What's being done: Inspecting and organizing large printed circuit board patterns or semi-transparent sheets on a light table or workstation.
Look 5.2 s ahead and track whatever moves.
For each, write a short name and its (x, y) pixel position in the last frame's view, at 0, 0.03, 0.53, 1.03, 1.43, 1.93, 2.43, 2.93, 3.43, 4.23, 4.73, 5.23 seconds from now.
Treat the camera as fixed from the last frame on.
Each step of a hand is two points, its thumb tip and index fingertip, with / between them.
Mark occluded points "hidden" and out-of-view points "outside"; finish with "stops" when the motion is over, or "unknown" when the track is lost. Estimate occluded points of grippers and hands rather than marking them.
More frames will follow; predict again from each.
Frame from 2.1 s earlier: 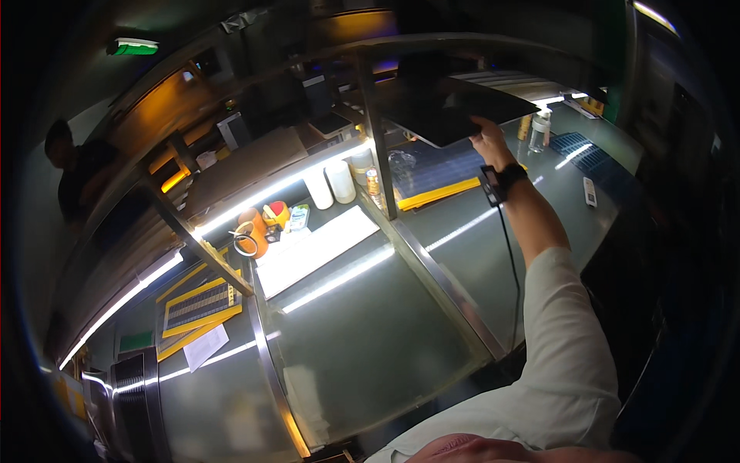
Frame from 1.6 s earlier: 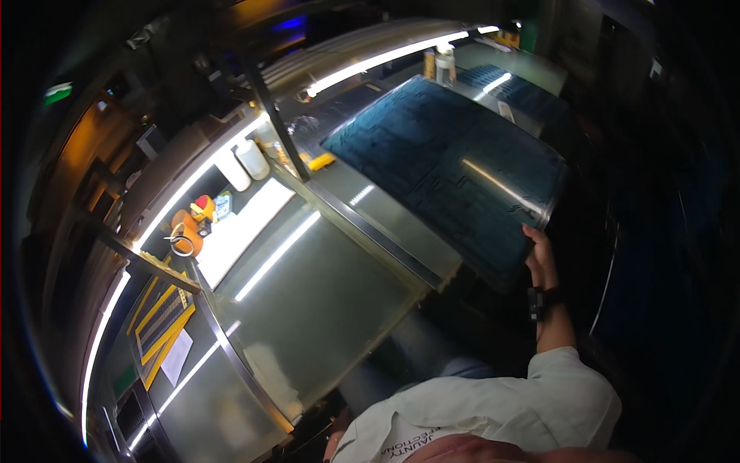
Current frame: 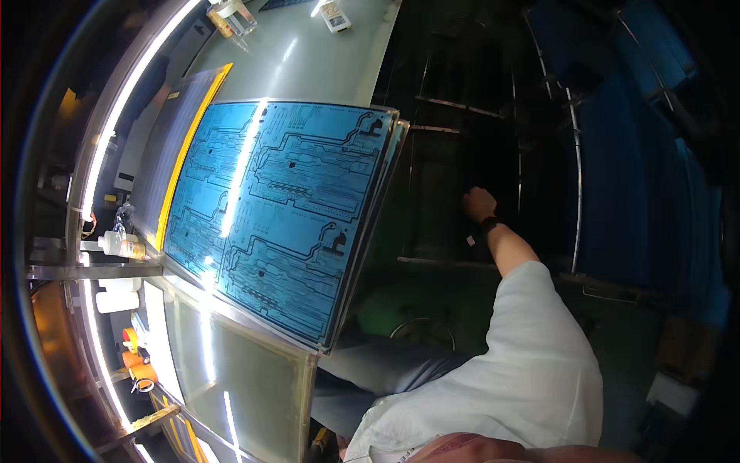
plain blue sheet: hidden hidden (569, 188) (500, 108) (250, 241) (259, 413) (263, 379) (262, 391) stops
transparent film with bold circuit traces: (264, 208) (264, 208) (264, 208) (264, 208) (264, 208) (264, 208) (274, 184) (280, 189) (278, 182) (291, 185) (301, 187) (266, 314)
plain blue sheet: (264, 208) (264, 208) (264, 208) (264, 208) (264, 208) (264, 208) (270, 189) (271, 200) (276, 196) stops
left hand: (334, 416)/(331, 409) (334, 415)/(331, 408) (338, 417)/(342, 399) (309, 426)/(362, 362) (255, 407)/(252, 393) (247, 459)/(254, 451) (248, 449)/(261, 446) (240, 443)/(231, 447) (288, 306)/(273, 292) (364, 267)/(313, 227) (190, 302)/(212, 273) (211, 423)/(211, 408)
right hand: (468, 196)/(473, 198) (471, 193)/(475, 195) (633, 238)/(630, 261) (667, 350)/(659, 329) (382, 337)/(360, 305) (309, 400)/(312, 404) (344, 327)/(322, 283) (374, 311)/(347, 283) (363, 284)/(352, 274) unknown

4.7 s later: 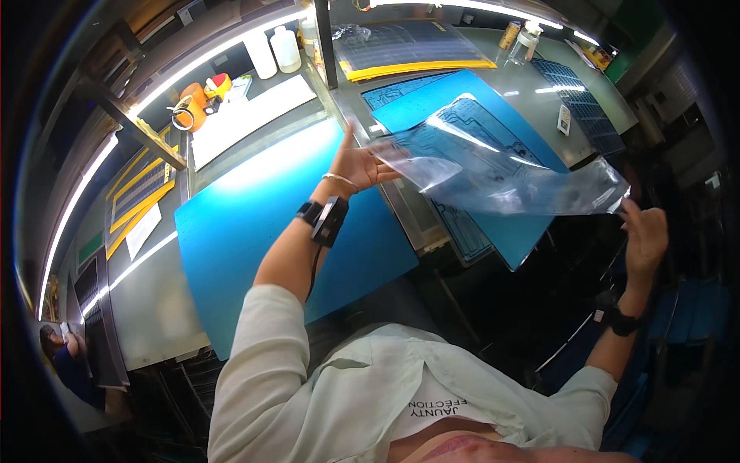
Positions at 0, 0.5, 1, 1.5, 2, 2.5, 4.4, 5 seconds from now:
transparent film with bold circuit traces: (486, 168) (412, 203) (286, 248) (283, 247) (274, 246) (264, 262) (290, 243) (281, 258)
left hand: (357, 126)/(391, 135) (264, 199)/(275, 193) (210, 355)/(212, 351) (210, 356)/(211, 350) (210, 359)/(208, 353) (223, 353)/(219, 353) (199, 220)/(181, 213) (218, 354)/(194, 352)
right hand: (628, 216)/(627, 200) (608, 265)/(603, 240) (414, 256)/(417, 258) (414, 258)/(422, 262) (413, 256)/(421, 260) (427, 251)/(433, 254) (347, 160)/(350, 130) (431, 272)/(414, 253)

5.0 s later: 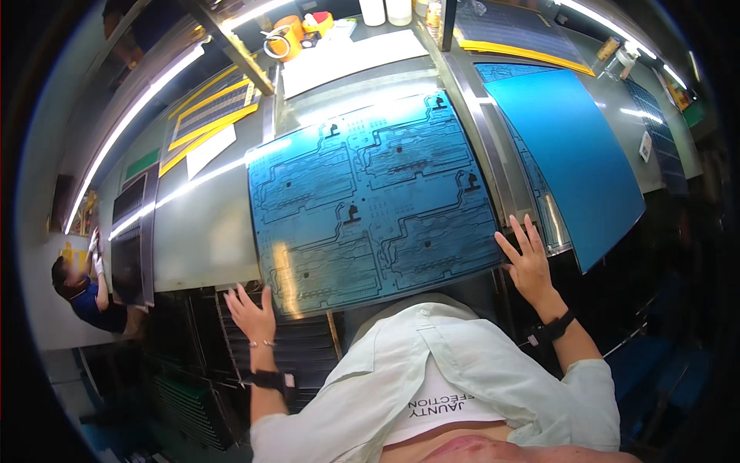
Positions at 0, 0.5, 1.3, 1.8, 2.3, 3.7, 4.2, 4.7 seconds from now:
plain blue sheet: (368, 206) (349, 160) (377, 188) stops
transparent film with bold circuit traces: (368, 206) (350, 156) hidden hidden hidden hidden hidden hidden
transparent film with dense circuit pattern: hidden hidden hidden (534, 186) (534, 186) (565, 162) (628, 157) (580, 174)
left hand: (265, 292)/(238, 285) (129, 251)/(126, 231) (241, 124)/(231, 119) (421, 210)/(425, 163) (423, 207)/(425, 159) (530, 179)/(537, 184) (529, 169)/(535, 182) (431, 115)/(487, 135)
right hand: (513, 258)/(504, 235) (576, 136)/(573, 124) (479, 65)/(484, 55) (629, 219)/(619, 221) (613, 236)/(603, 245) (537, 281)/(555, 245) (669, 193)/(664, 184) (672, 269)/(680, 255)

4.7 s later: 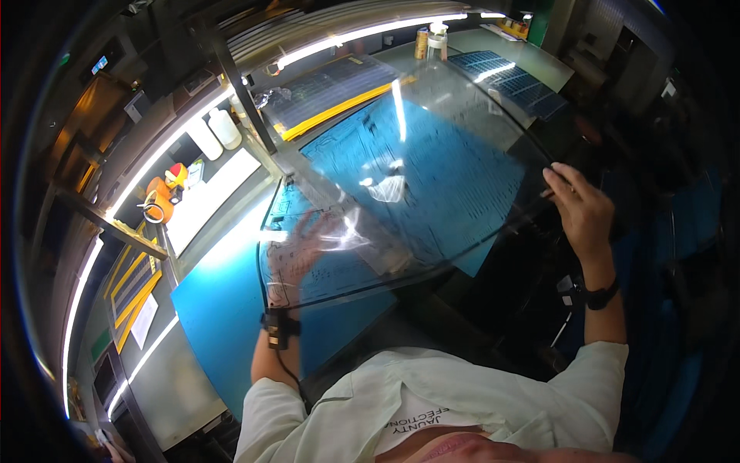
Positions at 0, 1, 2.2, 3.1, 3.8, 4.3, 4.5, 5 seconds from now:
transparent film with dense circuit pattern: (399, 191) (279, 332) (277, 308) (273, 306) (279, 304) (282, 302) (273, 303) (275, 301)
left hand: (269, 223)/(321, 210) (170, 343)/(175, 341) (180, 303)/(174, 305) (184, 298)/(177, 293) (187, 303)/(175, 295) unknown
right hand: (553, 190)/(549, 172) (406, 304)/(400, 299) (408, 297)/(411, 294) (414, 295)/(415, 293) (307, 214)/(302, 185) (307, 215)/(309, 185) (365, 286)/(356, 249) (402, 294)/(408, 302)

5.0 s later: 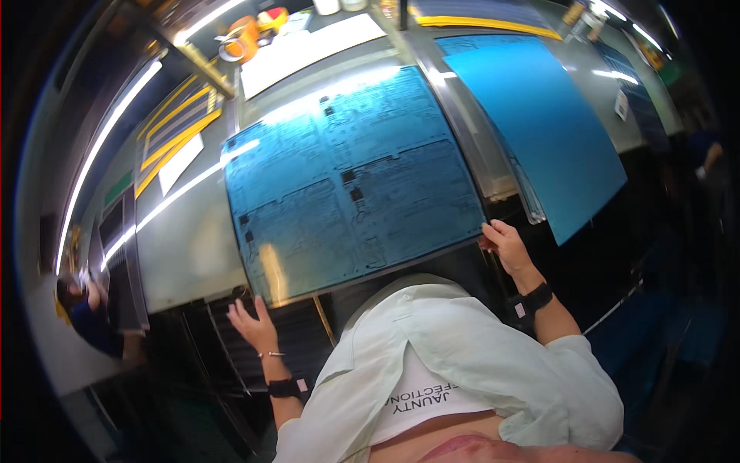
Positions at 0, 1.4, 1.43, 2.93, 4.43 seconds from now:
plain blue sheet: (549, 127) (549, 127) (549, 127) (513, 131) (590, 274)
left hand: (256, 297)/(237, 298) outside outside (468, 157)/(477, 160) (364, 214)/(383, 153)
right hand: (484, 227)/(484, 238) (647, 21)/(638, 9) unknown

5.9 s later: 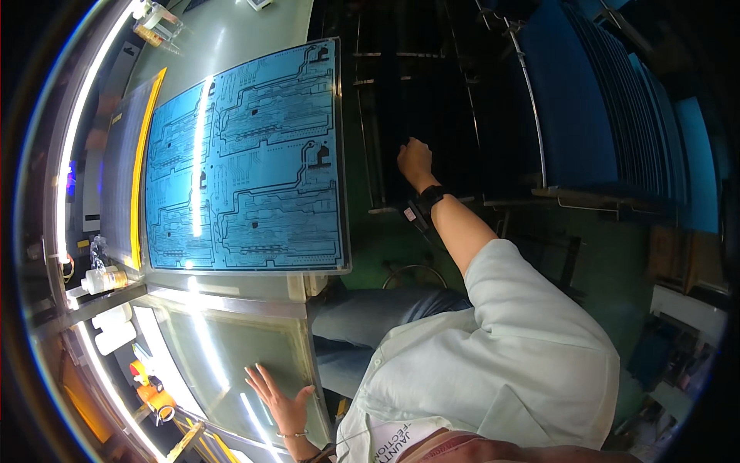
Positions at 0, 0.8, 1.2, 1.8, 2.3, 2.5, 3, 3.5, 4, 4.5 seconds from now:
plain blue sheet: hidden hidden hidden hidden (533, 111) (588, 125) (273, 160) (184, 308) (117, 412) (260, 437)
left hand: (315, 393)/(257, 367) (313, 395)/(257, 368) (310, 397)/(258, 372) (315, 396)/(261, 371) (273, 359)/(241, 344) (357, 294)/(346, 270) (217, 313)/(227, 281) (244, 404)/(237, 386) (234, 435)/(233, 396) outside
right hand: (402, 147)/(408, 141) (384, 137)/(391, 145) (432, 139)/(440, 138) (430, 128)/(436, 131) (581, 114)/(574, 127) (656, 153)/(640, 142) (502, 198)/(483, 189) (302, 345)/(287, 339) (261, 411)/(242, 390) (300, 434)/(286, 445)

